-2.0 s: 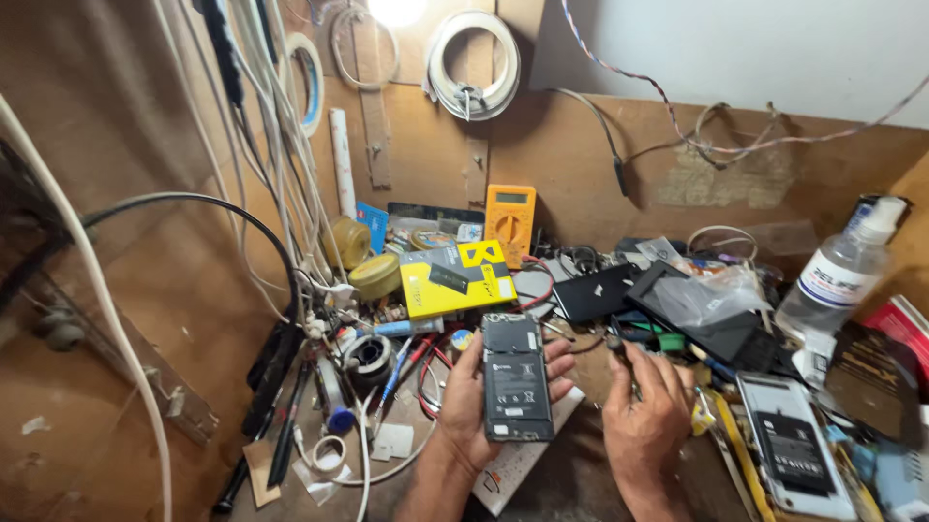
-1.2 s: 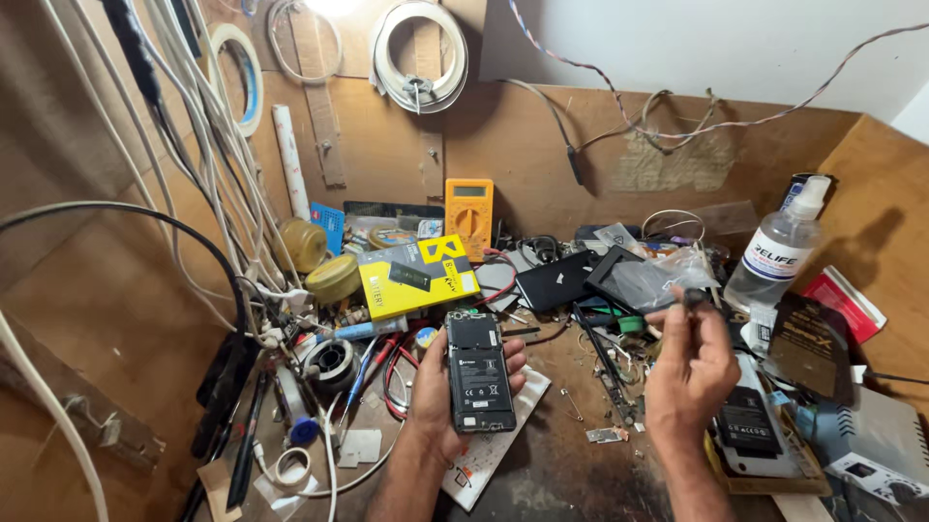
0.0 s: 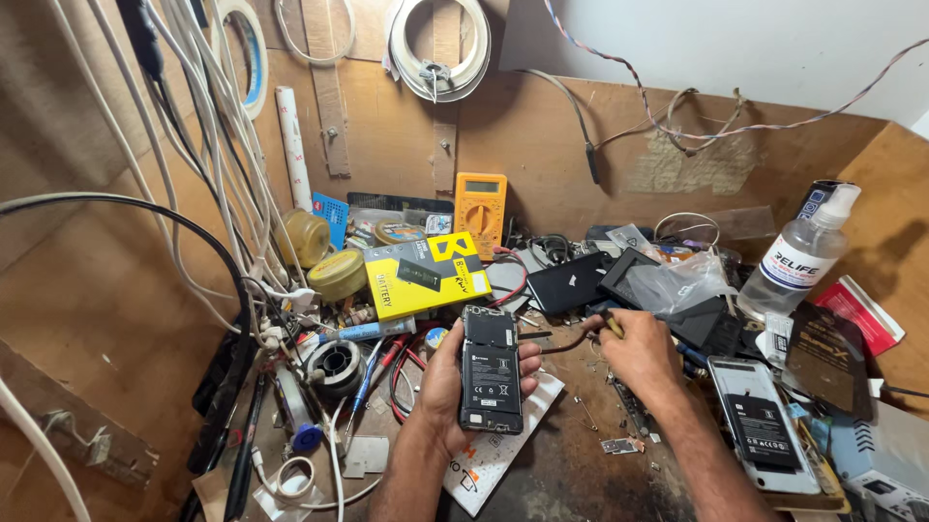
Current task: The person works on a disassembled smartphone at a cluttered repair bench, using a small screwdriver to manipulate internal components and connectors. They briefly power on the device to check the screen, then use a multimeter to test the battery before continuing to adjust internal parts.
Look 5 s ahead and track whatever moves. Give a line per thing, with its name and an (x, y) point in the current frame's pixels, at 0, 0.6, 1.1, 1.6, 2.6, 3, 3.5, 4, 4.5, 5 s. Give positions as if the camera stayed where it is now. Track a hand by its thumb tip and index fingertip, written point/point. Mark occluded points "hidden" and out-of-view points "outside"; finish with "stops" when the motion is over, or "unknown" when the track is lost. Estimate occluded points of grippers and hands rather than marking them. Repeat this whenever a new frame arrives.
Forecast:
opened smartphone with exposed black battery: (491, 370) (492, 369) (494, 370) (501, 373) (497, 376) (490, 377) (491, 377) (494, 378) (505, 378) (505, 386)
small brass-coloured screwdriver: (613, 325) (596, 323) (578, 326) (609, 356) (635, 352) (639, 359) (605, 353) (619, 357) (599, 352) (624, 345)
left hand: (459, 316)/(517, 332) (459, 317)/(518, 332) (460, 318)/(519, 330) (472, 322)/(529, 335) (470, 321)/(522, 337) (462, 323)/(511, 340) (464, 321)/(511, 337) (472, 325)/(513, 340) (501, 368)/(519, 353) (506, 374)/(518, 346)
right hand: (602, 330)/(590, 326) (576, 334)/(583, 328) (578, 334)/(579, 328) (592, 361)/(610, 369) (601, 359)/(620, 368) (610, 368)/(617, 362) (576, 365)/(597, 367) (590, 363)/(603, 363) (569, 366)/(594, 368) (597, 346)/(609, 345)

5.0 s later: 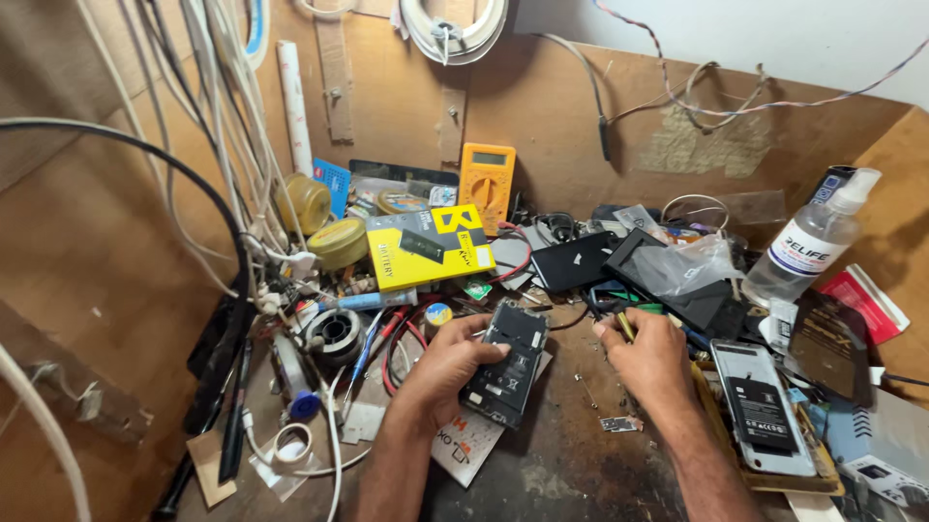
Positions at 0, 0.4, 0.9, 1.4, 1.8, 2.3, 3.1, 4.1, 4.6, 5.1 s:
small brass-coloured screwdriver: (626, 326) (632, 320) (638, 321) (644, 325) (678, 321) (663, 366) (652, 339) (668, 320) (636, 309) (628, 296)
black tweezers: hidden (629, 363) (629, 363) (629, 363) (624, 357) (619, 350) (619, 384) stops
small green tape roll: (650, 307) (650, 307) (650, 307) (650, 307) (650, 307) (650, 307) (650, 307) (618, 321) (598, 303) (601, 296)
right hand: (598, 327)/(610, 326) (609, 318)/(607, 310) (616, 325)/(631, 315) (625, 333)/(637, 328) (645, 322)/(650, 322) (637, 371)/(655, 375) (639, 346)/(640, 329) (649, 331)/(639, 322) (603, 308)/(621, 295) (595, 301)/(614, 289)

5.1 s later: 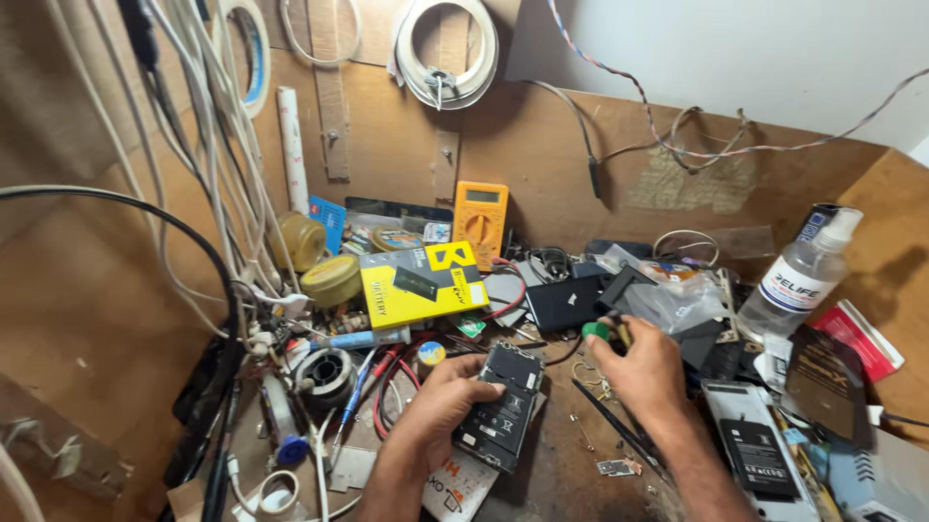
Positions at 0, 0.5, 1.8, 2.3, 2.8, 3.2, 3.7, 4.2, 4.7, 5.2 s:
small brass-coloured screwdriver: (623, 332) (744, 324) (683, 300) (613, 324) (599, 295) (599, 297) (571, 338) (574, 329) (609, 339) (632, 378)
small green tape roll: (595, 332) (714, 319) (760, 335) stops
clear plastic bag: (676, 297) (699, 294) (721, 287) stops
black phone frame tray: (658, 312) (658, 312) (667, 282) (677, 296) stops
black phone with white marks: (566, 302) (566, 302) (566, 302) (566, 302) (566, 282) stops
left hand: (499, 391)/(513, 369) (498, 392)/(513, 369) (498, 391)/(514, 368) (499, 391)/(511, 368) (501, 392)/(515, 369) (501, 391)/(505, 357) (499, 398)/(502, 358) (498, 397)/(502, 365) (494, 402)/(493, 370) (497, 398)/(503, 371)
right hand: (589, 337)/(608, 324) (702, 326)/(726, 329) (651, 319)/(682, 290) (596, 347)/(601, 308) (581, 307)/(590, 287) (575, 316)/(594, 280) (563, 341)/(552, 327) (563, 341)/(548, 333) (583, 340)/(575, 331) (601, 397)/(622, 395)

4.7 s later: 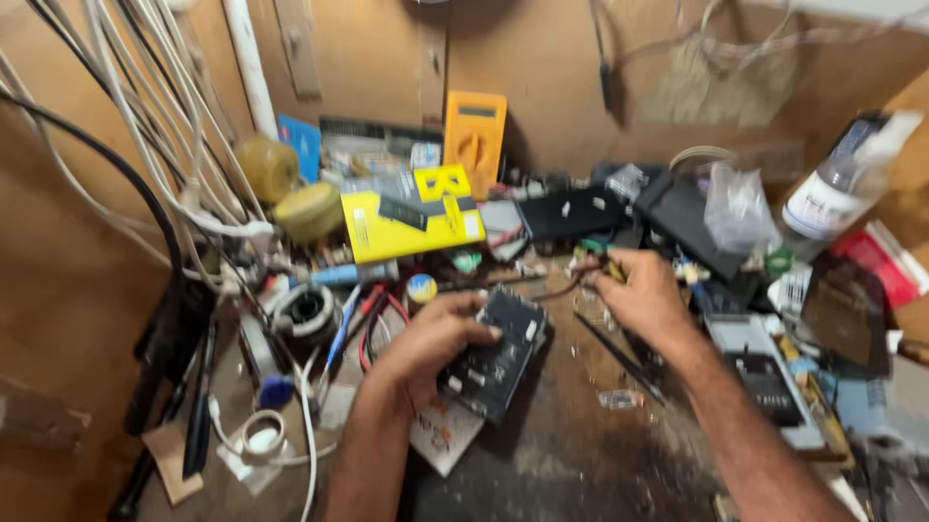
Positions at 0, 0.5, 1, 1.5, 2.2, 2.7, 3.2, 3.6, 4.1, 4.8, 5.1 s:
small brass-coloured screwdriver: (614, 270) (638, 309) (641, 322) (649, 333) (686, 353) (679, 356) (661, 381) (681, 320) (686, 297) (674, 323) (664, 321)
small metal shield plate: (620, 399) (620, 399) (620, 399) (620, 399) (620, 399) (633, 377) (619, 404) stops
left hand: (491, 337)/(490, 304) (495, 332)/(501, 305) (496, 334)/(510, 310) (494, 333)/(503, 306) (492, 332)/(495, 305) (491, 331)/(486, 301) (493, 332)/(499, 305) (492, 332)/(496, 305) (491, 331)/(499, 304) (492, 333)/(494, 298) (493, 334)/(502, 299)
right hand: (586, 271)/(578, 262) (604, 329)/(625, 327) (616, 331)/(635, 333) (615, 338)/(631, 339) (635, 364)/(646, 364) (630, 366)/(647, 371) (619, 395)/(631, 398) (645, 322)/(652, 316) (653, 295)/(663, 305) (651, 334)/(642, 319) (651, 329)/(650, 308)

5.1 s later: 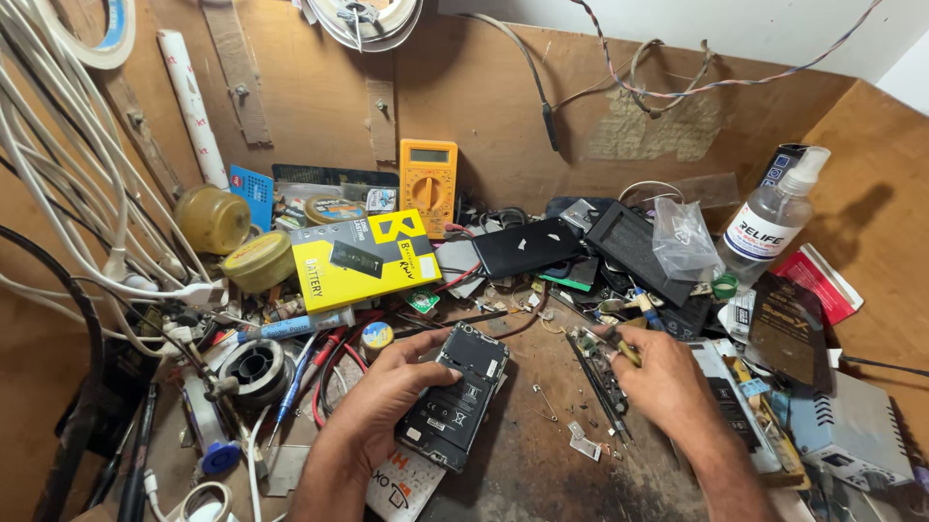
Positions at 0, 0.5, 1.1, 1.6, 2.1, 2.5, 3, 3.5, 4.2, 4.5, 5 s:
small brass-coloured screwdriver: (626, 349) (639, 365) (648, 361) (624, 361) (658, 345) (597, 366) (616, 373) (622, 376) (595, 356) (563, 341) (585, 338)
right hand: (614, 358)/(611, 336) (603, 381)/(624, 376) (620, 366)/(625, 364) (595, 363)/(610, 358) (633, 345)/(638, 357) (574, 367)/(586, 377) (589, 379)/(598, 375) (590, 382)/(595, 376) (572, 362)/(597, 352) (548, 344)/(567, 339) (567, 339)/(579, 349)

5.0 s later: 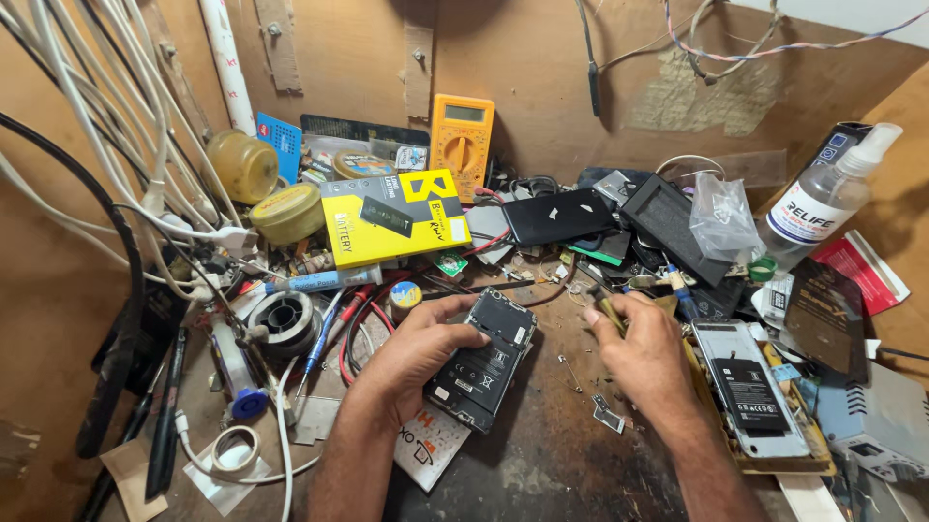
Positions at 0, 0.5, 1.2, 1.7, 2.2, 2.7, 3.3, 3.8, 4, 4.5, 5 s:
small brass-coloured screwdriver: (611, 313) (596, 317) (671, 332) (674, 353) (698, 341) (713, 331) (663, 341) (680, 330) (679, 319) (628, 321) (681, 332)
right hand: (592, 313)/(603, 324) (588, 323)/(586, 306) (640, 340)/(658, 336) (642, 367)/(662, 370) (674, 347)/(671, 332) (694, 330)/(687, 321) (626, 349)/(650, 350) (642, 338)/(659, 342) (638, 326)/(648, 322) (587, 328)/(601, 325) (640, 337)/(659, 339)

